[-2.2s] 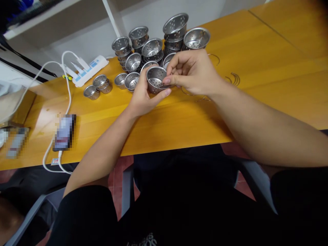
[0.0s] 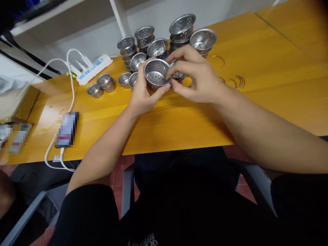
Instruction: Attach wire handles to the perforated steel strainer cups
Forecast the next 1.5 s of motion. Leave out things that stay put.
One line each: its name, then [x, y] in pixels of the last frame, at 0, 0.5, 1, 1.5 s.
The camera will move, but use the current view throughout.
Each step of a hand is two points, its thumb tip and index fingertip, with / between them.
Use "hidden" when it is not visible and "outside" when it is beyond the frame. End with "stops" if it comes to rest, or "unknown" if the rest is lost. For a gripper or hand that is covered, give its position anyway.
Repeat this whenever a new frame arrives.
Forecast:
perforated steel strainer cup: [157, 74] [140, 66] [113, 71] [120, 75]
left hand: [163, 91]/[151, 53] [147, 83]/[128, 48] [125, 74]/[105, 62] [130, 81]/[114, 65]
right hand: [167, 84]/[164, 83] [168, 82]/[165, 54] [175, 72]/[169, 57] [170, 72]/[164, 53]

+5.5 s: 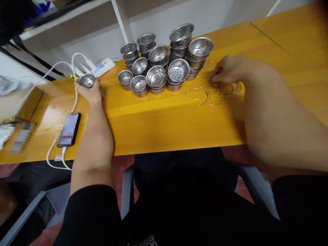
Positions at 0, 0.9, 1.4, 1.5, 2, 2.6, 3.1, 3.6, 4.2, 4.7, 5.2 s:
perforated steel strainer cup: hidden [106, 64] [153, 77] [156, 79] [164, 82] [165, 83] [167, 84] [165, 82] [164, 82] [160, 78] [161, 79]
curved wire handle: [212, 81] [247, 45] [183, 66] [178, 75] [180, 81] [179, 82] [178, 80] [172, 84] [170, 84] [168, 80] [165, 82]
right hand: [213, 80]/[213, 82] [257, 22]/[247, 17] [181, 57]/[180, 59] [170, 66]/[174, 67] [165, 72]/[173, 72] [162, 74]/[173, 74] [163, 75]/[174, 75] [168, 87]/[176, 81] [168, 88]/[172, 79] [167, 89]/[166, 84] [167, 95]/[160, 87]

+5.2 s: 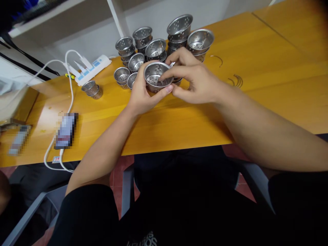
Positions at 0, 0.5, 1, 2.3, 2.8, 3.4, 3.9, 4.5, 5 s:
perforated steel strainer cup: [158, 76] [135, 63] [122, 63] [134, 77] stops
perforated steel strainer cup: [90, 87] [90, 87] [90, 87] hidden [88, 80] [93, 74] [95, 73] [98, 64] [124, 61]
curved wire handle: hidden hidden hidden hidden hidden hidden [201, 88] [216, 58] [237, 16]
left hand: [170, 92]/[159, 61] [148, 74]/[127, 50] [128, 73]/[108, 56] unknown
right hand: [165, 93]/[157, 85] [177, 62]/[182, 30] [179, 59]/[181, 50] [181, 58]/[181, 51] [192, 54]/[187, 57] [208, 87]/[214, 89] [201, 90]/[208, 89] [224, 64]/[218, 64] [237, 35]/[222, 39]

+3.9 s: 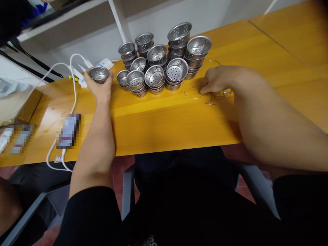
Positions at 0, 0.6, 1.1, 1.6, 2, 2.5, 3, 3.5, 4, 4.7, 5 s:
perforated steel strainer cup: [99, 75] [107, 67] [128, 65] [157, 78] [175, 91] [165, 86] [162, 89] [165, 89] [164, 91] [161, 87] [161, 86]
curved wire handle: [201, 90] [215, 62] [234, 23] [194, 51] [188, 54] [179, 66] [171, 81] [171, 81] [171, 90] [169, 84] [169, 84]
left hand: [107, 71]/[90, 68] [150, 111]/[137, 68] [148, 75]/[121, 43] [158, 100]/[154, 63] [185, 104]/[176, 80] [172, 101]/[162, 74] [173, 101]/[158, 77] [175, 103]/[161, 80] [174, 102]/[165, 80] [170, 98]/[159, 76] [170, 98]/[157, 73]
right hand: [200, 92]/[208, 92] [223, 68]/[217, 68] [234, 41]/[221, 44] [185, 57]/[188, 53] [181, 59]/[181, 54] [176, 65]/[174, 67] [162, 87]/[164, 84] [165, 86]/[165, 83] [169, 98]/[174, 87] [168, 88]/[168, 81] [168, 92]/[168, 90]

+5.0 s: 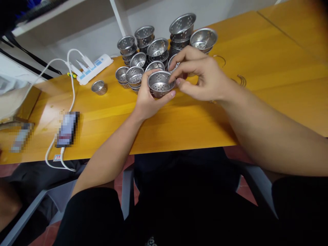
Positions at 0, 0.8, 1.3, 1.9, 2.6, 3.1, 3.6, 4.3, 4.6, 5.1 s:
perforated steel strainer cup: [161, 83] [159, 85] [94, 65] [118, 71] [120, 69] stops
perforated steel strainer cup: [99, 87] [99, 87] [99, 87] [99, 87] [99, 87] [95, 63] [120, 67] [143, 76] [151, 77] [154, 80]
curved wire handle: hidden hidden hidden hidden hidden [194, 96] [188, 90] [176, 80] [183, 62] [181, 61]
left hand: [171, 96]/[158, 69] [172, 98]/[160, 67] [107, 68]/[93, 61] [128, 75]/[113, 62] [108, 88]/[91, 83] [111, 66]/[87, 58] [140, 70]/[115, 53] [162, 83]/[141, 61] [167, 83]/[149, 58] [171, 90]/[154, 66]
right hand: [169, 90]/[169, 87] [169, 99]/[163, 93] [179, 70]/[173, 58] [173, 71]/[169, 65] [191, 80]/[190, 82] [199, 98]/[202, 100] unknown

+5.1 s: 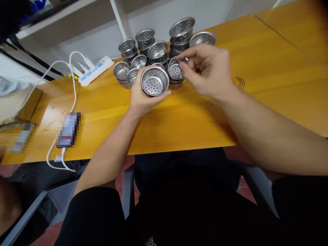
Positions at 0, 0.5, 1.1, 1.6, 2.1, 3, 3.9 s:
perforated steel strainer cup: [155, 81] [159, 86] [161, 86] [161, 84] [163, 85] stops
curved wire handle: [181, 63] [174, 74] [177, 72] [175, 74] [175, 77] [173, 82] [166, 90]
left hand: [172, 91]/[155, 68] [172, 99]/[157, 74] [172, 98]/[160, 73] [171, 95]/[160, 70] [176, 98]/[162, 72] [173, 98]/[164, 77] [171, 96]/[164, 76]
right hand: [176, 65]/[170, 62] [170, 77]/[169, 78] [167, 76]/[170, 74] [168, 77]/[169, 77] [166, 81]/[168, 80] [166, 84]/[168, 84] [162, 96]/[171, 88]

